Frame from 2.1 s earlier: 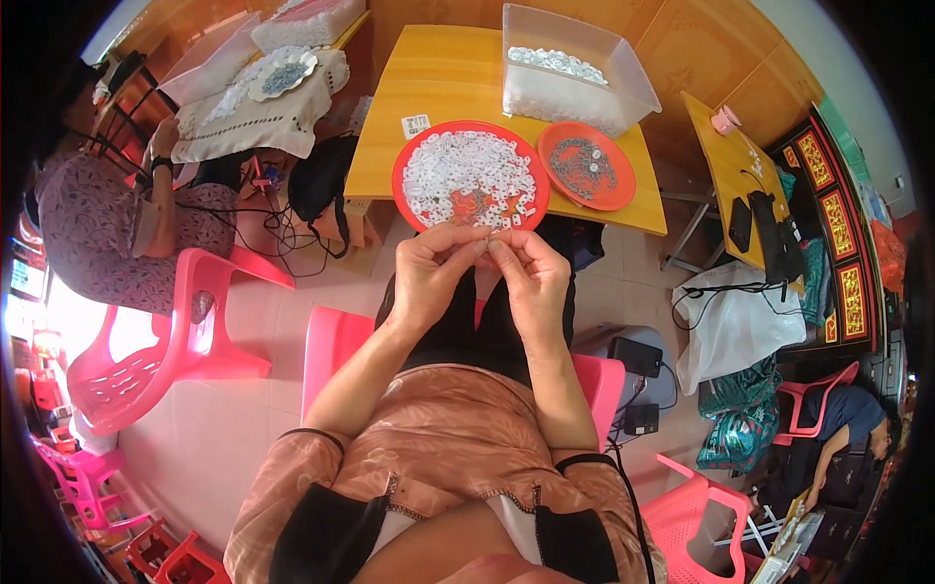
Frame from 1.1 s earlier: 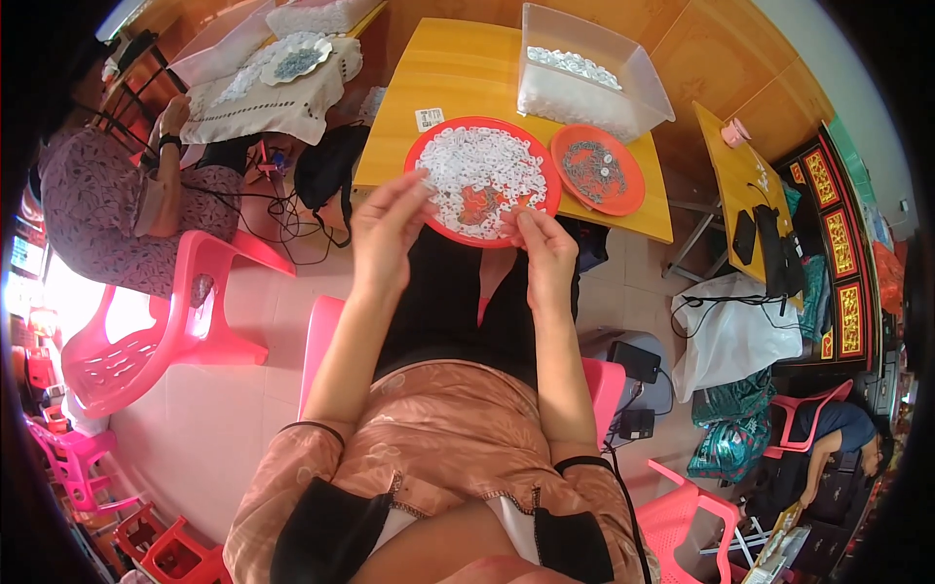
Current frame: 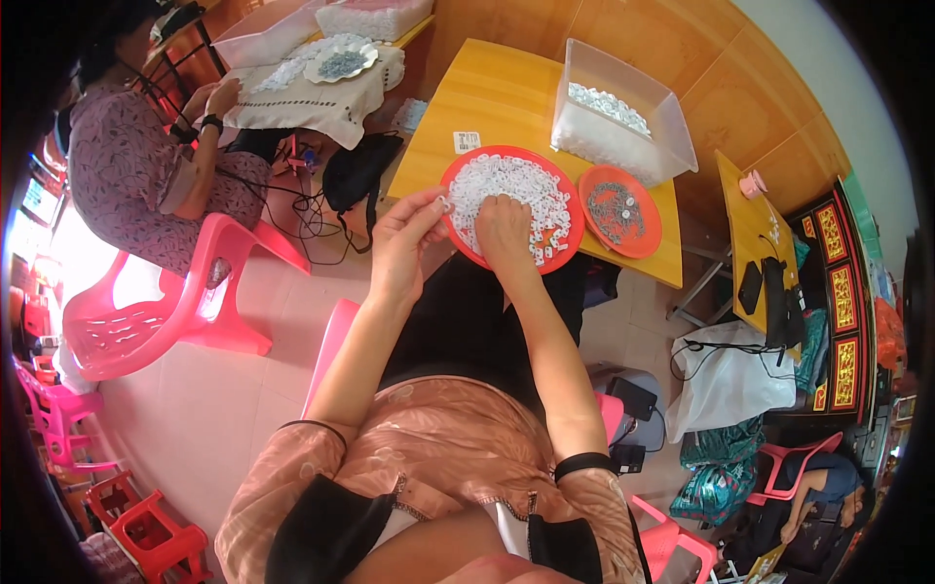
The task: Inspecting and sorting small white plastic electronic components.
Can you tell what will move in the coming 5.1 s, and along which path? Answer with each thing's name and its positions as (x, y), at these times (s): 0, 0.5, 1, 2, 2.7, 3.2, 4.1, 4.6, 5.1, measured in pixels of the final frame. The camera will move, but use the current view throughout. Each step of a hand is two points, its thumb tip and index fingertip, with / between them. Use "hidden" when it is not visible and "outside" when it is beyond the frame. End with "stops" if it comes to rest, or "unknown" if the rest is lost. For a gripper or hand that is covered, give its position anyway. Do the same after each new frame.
small white plastic component: (444, 203) (472, 218) (491, 228) (484, 227) (482, 228) (487, 257) (489, 247) (484, 243) (490, 248)
small white plastic cap: hidden (502, 217) (501, 215) (509, 226) (498, 230) (497, 250) hidden hidden hidden
left hand: (439, 204)/(444, 191) (465, 222)/(471, 210) (482, 231)/(494, 216) (487, 240)/(489, 210) (485, 239)/(483, 209) (494, 268)/(508, 230) (488, 253)/(507, 228) (471, 244)/(499, 227) (478, 244)/(509, 235)
right hand: (494, 211)/(494, 211) (510, 221)/(511, 210) (514, 225)/(508, 206) (524, 232)/(518, 211) (512, 236)/(509, 215) (515, 255)/(538, 254) (512, 241)/(492, 257) (482, 264)/(495, 245) (488, 260)/(500, 240)

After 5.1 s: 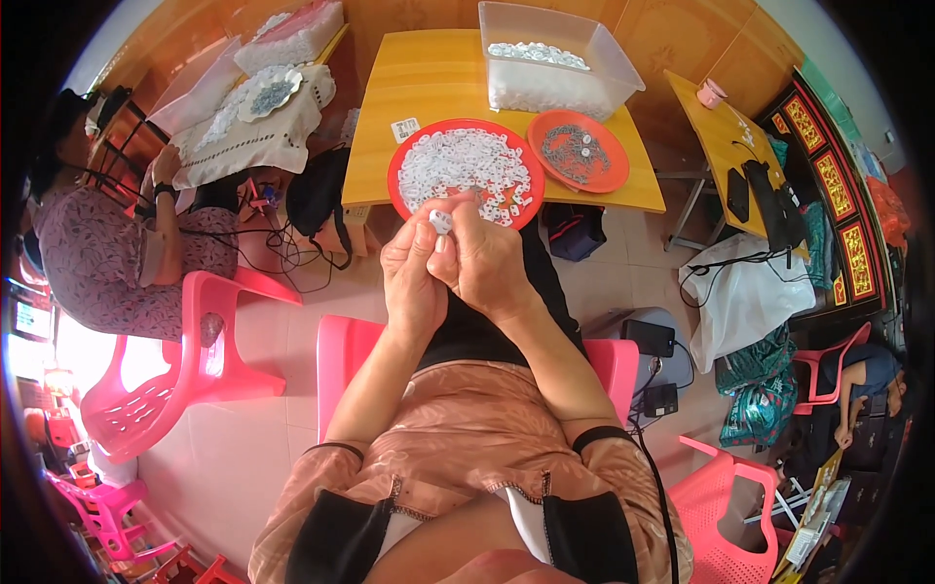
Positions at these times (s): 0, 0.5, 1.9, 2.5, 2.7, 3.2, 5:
left hand: (424, 221)/(456, 204) (416, 210)/(445, 191) outside outside/(496, 577) (355, 577)/(504, 572) (469, 557)/(516, 522) (468, 221)/(475, 219)
right hand: (441, 235)/(448, 212) (434, 228)/(445, 211) (495, 190)/(489, 199) (473, 197)/(470, 195) (477, 196)/(474, 194) (446, 205)/(451, 201) (534, 182)/(540, 178)

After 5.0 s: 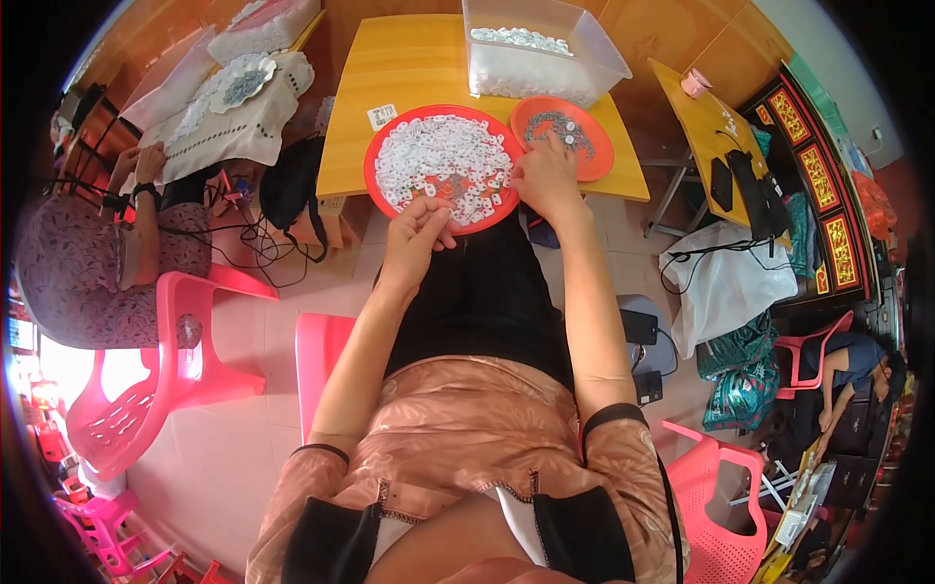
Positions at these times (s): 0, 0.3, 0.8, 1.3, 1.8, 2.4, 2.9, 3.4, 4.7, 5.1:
right hand: (516, 170)/(522, 166) (510, 171)/(514, 167) (504, 170)/(509, 163) (507, 173)/(512, 168) (489, 186)/(494, 187) (474, 207)/(467, 197) (475, 204)/(466, 191) (473, 206)/(463, 192) (476, 211)/(475, 200) (469, 209)/(468, 203)

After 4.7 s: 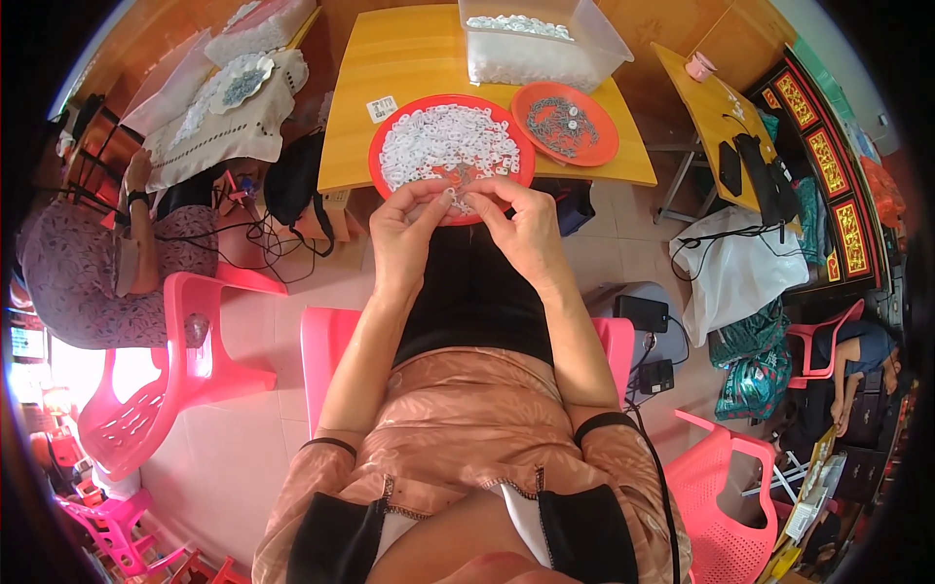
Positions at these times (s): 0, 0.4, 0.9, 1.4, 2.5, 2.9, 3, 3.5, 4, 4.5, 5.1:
small white plastic component: (451, 193) (452, 195) (447, 195) (441, 192) (415, 182) (406, 179) (407, 176) (412, 176) (425, 182) (434, 207) (441, 195)
small white plastic cap: hidden hidden hidden hidden hidden hidden hidden (432, 165) (441, 176) (442, 198) (450, 187)
right hand: (478, 200)/(477, 189) (471, 198)/(470, 192) (471, 196)/(471, 190) (466, 196)/(465, 195) (443, 158)/(447, 157) (443, 165)/(441, 167) (445, 168)/(442, 171) (442, 174)/(441, 180) (451, 186)/(457, 187) (460, 209)/(458, 210) (461, 206)/(457, 205)

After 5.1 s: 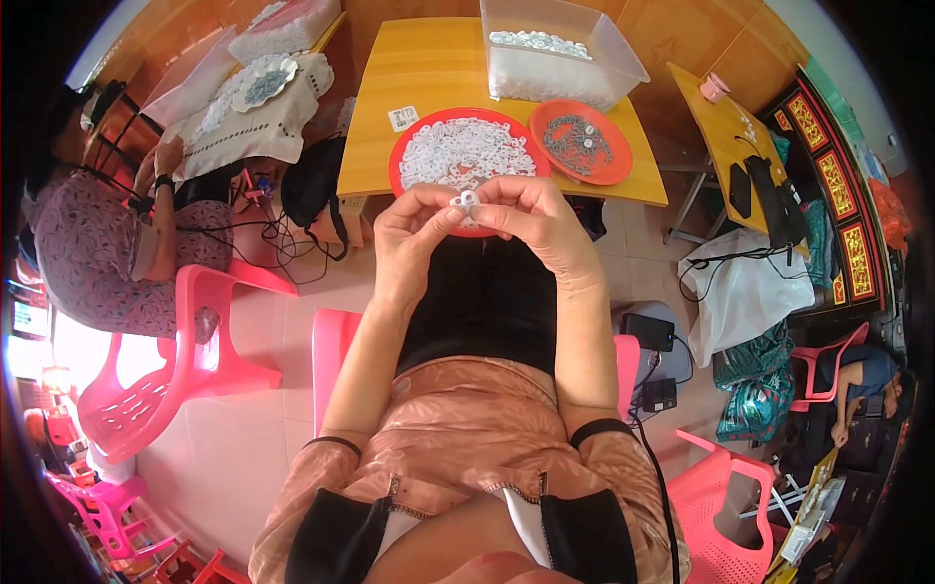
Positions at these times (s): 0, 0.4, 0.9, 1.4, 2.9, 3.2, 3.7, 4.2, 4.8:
small white plastic component: (460, 204) (472, 215) (470, 223) (453, 209) (442, 195) (440, 196) (440, 199) (442, 206) (437, 213)
small white plastic cap: (469, 197) (475, 212) (476, 219) hidden hidden hidden hidden hidden hidden
left hand: (463, 211)/(465, 203) (467, 222)/(461, 221) (473, 233)/(491, 210) (450, 218)/(471, 193) (423, 190)/(455, 176) (418, 189)/(457, 178) (421, 195)/(455, 181) (420, 202)/(461, 186) (412, 209)/(457, 198)
right hand: (480, 216)/(475, 215) (489, 225)/(492, 221) (492, 234)/(482, 228) (468, 216)/(458, 221) (451, 204)/(446, 213) (448, 207)/(443, 212) (442, 215)/(450, 192) (444, 221)/(458, 207) (435, 227)/(450, 209)

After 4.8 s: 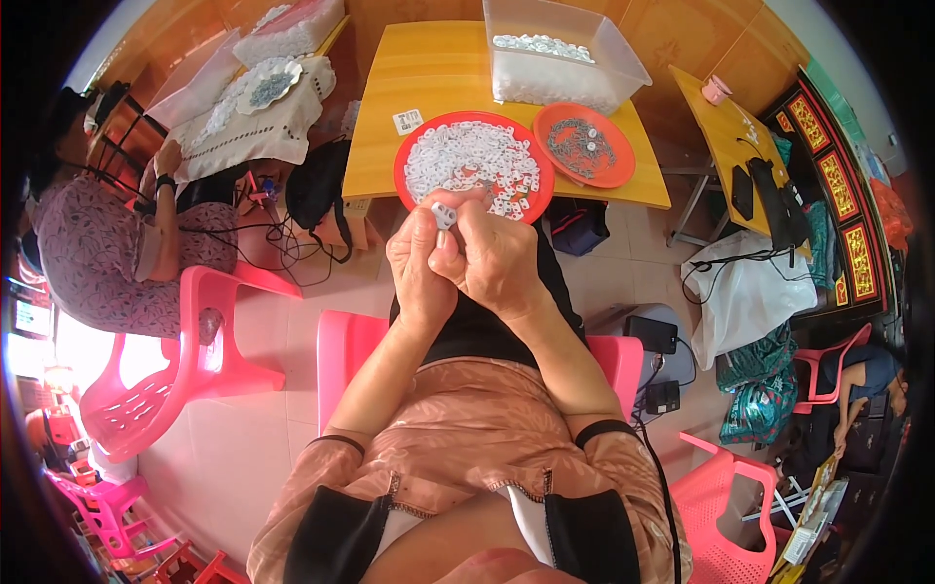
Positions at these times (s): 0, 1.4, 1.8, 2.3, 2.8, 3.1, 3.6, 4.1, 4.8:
small white plastic component: (443, 216) (440, 199) (456, 237) hidden hidden hidden hidden hidden hidden
left hand: (418, 212)/(462, 202) (437, 203)/(457, 188) (393, 186)/(408, 167) (398, 180)/(408, 169) (402, 184)/(410, 174) (409, 185)/(416, 175) (444, 196)/(449, 189) stops
right hand: (441, 230)/(455, 213) (460, 204)/(440, 201) (470, 205)/(466, 220) (536, 126)/(528, 134) (502, 181)/(505, 179) (499, 184)/(504, 183) (506, 179)/(514, 177) (504, 179)/(508, 178) (505, 176)/(506, 174)

